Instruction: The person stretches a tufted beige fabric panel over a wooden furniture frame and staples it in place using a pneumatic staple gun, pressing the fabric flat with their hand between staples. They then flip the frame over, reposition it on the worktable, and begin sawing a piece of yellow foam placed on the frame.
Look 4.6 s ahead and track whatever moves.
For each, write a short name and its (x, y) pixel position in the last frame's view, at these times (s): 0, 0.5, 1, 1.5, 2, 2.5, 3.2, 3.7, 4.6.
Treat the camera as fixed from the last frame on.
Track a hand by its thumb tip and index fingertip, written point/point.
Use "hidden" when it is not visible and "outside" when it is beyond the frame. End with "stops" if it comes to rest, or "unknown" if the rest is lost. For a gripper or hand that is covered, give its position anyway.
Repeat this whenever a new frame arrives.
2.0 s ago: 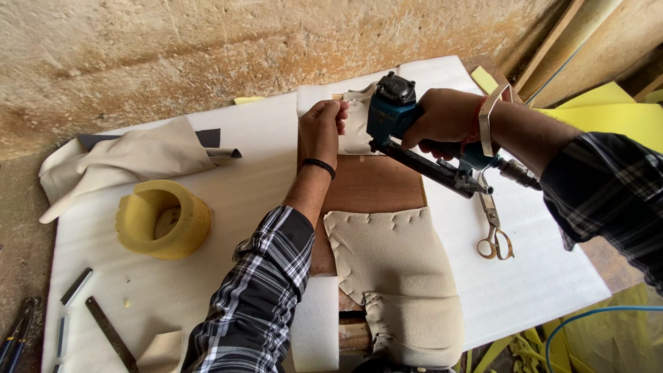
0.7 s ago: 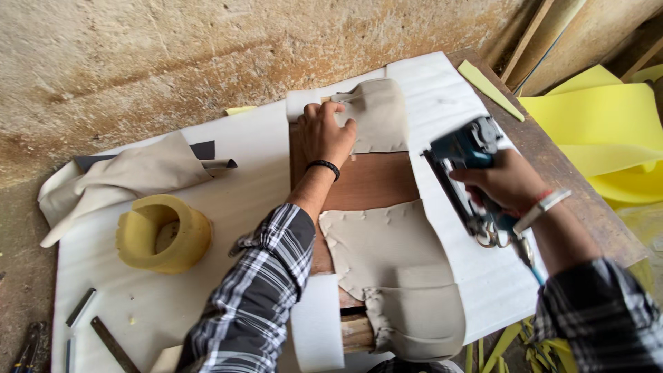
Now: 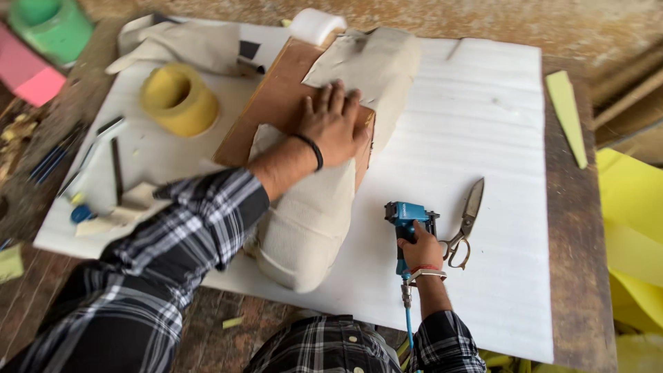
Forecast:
blue pneumatic staple gun: (411, 230) (427, 194) (421, 188) (390, 216) stops
wooden frame with beige fabric: (316, 145) (291, 144) (291, 144) (291, 144) (291, 144) (291, 144) (291, 144) (286, 139) (217, 188)
left hand: (366, 135)/(353, 91) (339, 180)/(321, 130) (324, 159)/(317, 135) (307, 195)/(311, 174) (254, 199)/(248, 164) (269, 198)/(259, 163) (248, 182)/(246, 154) (244, 178)/(190, 151) (146, 234)/(104, 205)
right hand: (399, 241)/(417, 219) (419, 198)/(431, 199) (409, 207)/(421, 183) (330, 202)/(335, 169) (305, 224)/(315, 182) (314, 219)/(335, 188) (305, 214)/(301, 191) (296, 228)/(315, 182) (199, 257)/(198, 204)

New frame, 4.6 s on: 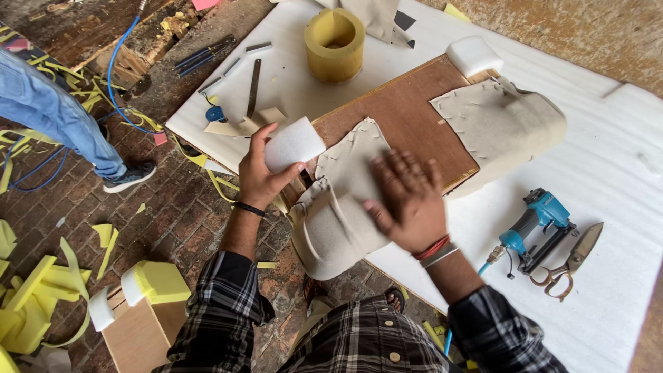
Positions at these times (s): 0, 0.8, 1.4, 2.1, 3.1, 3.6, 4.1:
wooden frame with beige fabric: (409, 145) (410, 138) (406, 151) (406, 151) (384, 125) (300, 152) (100, 318)
left hand: (301, 163)/(273, 124) (351, 194)/(324, 155) (316, 197)/(311, 172) (332, 205)/(326, 178) (277, 182)/(258, 169) (202, 318)/(186, 286) outside
right hand: (363, 201)/(379, 153) (370, 181)/(381, 144) (371, 181)/(379, 143) (392, 167)/(396, 142) unknown

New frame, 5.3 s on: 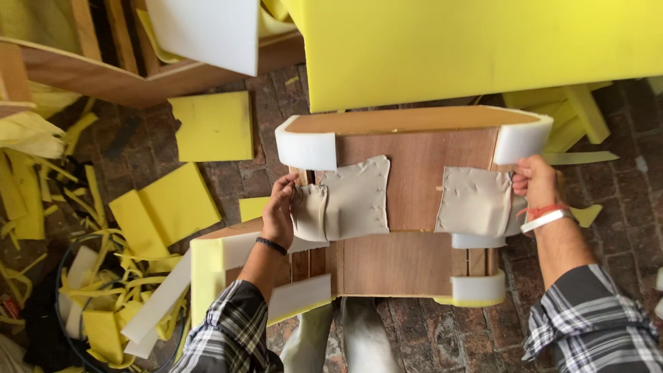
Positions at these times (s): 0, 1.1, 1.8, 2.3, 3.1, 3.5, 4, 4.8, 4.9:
wooden frame with beige fabric: (412, 176) (383, 156) (382, 146) stops
left hand: (289, 190)/(296, 176) (327, 199)/(326, 163) (323, 191)/(324, 158) (339, 239)/(343, 227) (320, 339)/(329, 326) (342, 323)/(352, 307) (518, 328)/(525, 308) outside outside
right hand: (525, 156)/(515, 166) (431, 197)/(425, 170) (436, 187)/(442, 174) (418, 238)/(420, 229) (435, 358)/(437, 343) outside outside outside outside

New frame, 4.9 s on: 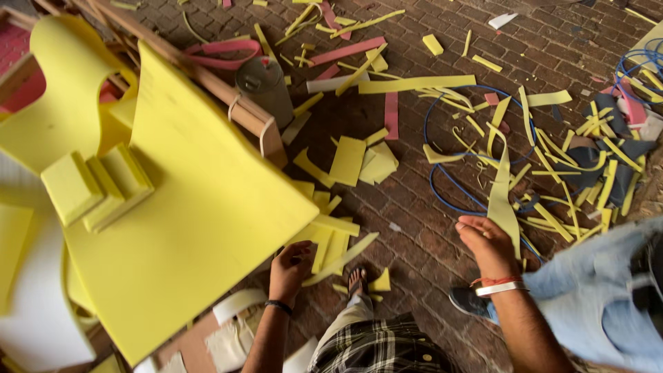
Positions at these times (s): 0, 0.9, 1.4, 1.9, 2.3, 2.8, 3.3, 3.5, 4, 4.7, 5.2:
left hand: (307, 261)/(309, 245) (404, 35)/(411, 23) outside outside outside outside outside outside outside outside outside
right hand: (460, 227)/(462, 218) (548, 6)/(548, 4) outside outside outside outside outside outside outside outside outside

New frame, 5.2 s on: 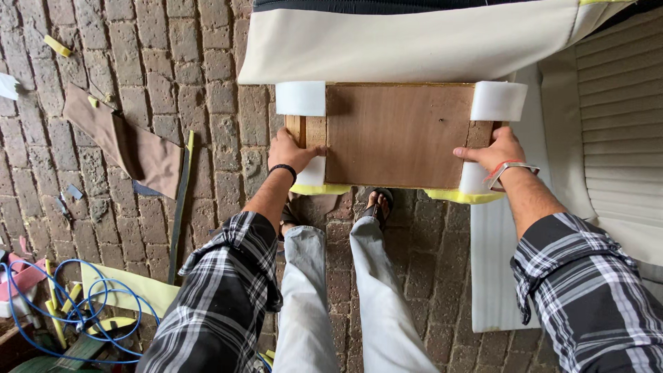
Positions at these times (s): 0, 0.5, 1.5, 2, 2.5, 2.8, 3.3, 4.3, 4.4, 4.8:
short wooden frame with yellow foam pads: (398, 136) (400, 142) outside outside outside outside outside outside outside outside
left hand: (324, 152)/(290, 134) (314, 142)/(296, 143) outside outside outside outside outside outside outside outside
right hand: (457, 154)/(493, 137) (467, 153)/(499, 141) outside outside outside outside outside outside outside outside

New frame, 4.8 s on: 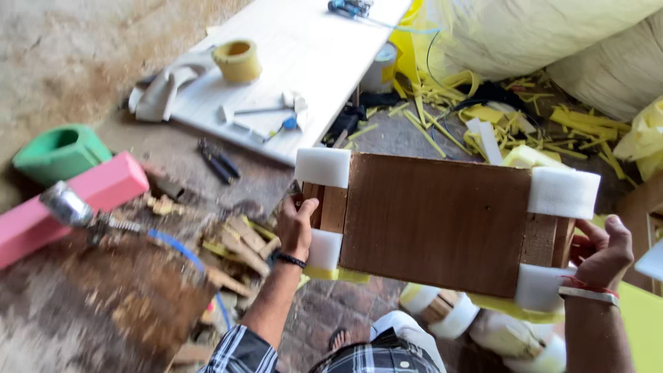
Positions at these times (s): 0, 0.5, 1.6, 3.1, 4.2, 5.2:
short wooden frame with yellow foam pads: (437, 226) (402, 87) (292, 33) (305, 25) stops
long metal saw blade: (261, 110) (261, 110) (261, 110) (261, 110) (239, 122) outside
small beige fabric scrap: (297, 108) (297, 108) (297, 108) (297, 108) (277, 116) (360, 16)
left hand: (313, 199)/(304, 196) (318, 63)/(313, 72) (301, 36)/(275, 34) (288, 51)/(284, 69) (264, 122)/(260, 131) (358, 7)/(342, 5)
right hand: (615, 219)/(571, 214) (505, 32)/(481, 55) (329, 12)/outside (336, 2)/outside (308, 45)/(290, 30) (354, 14)/(349, 21)

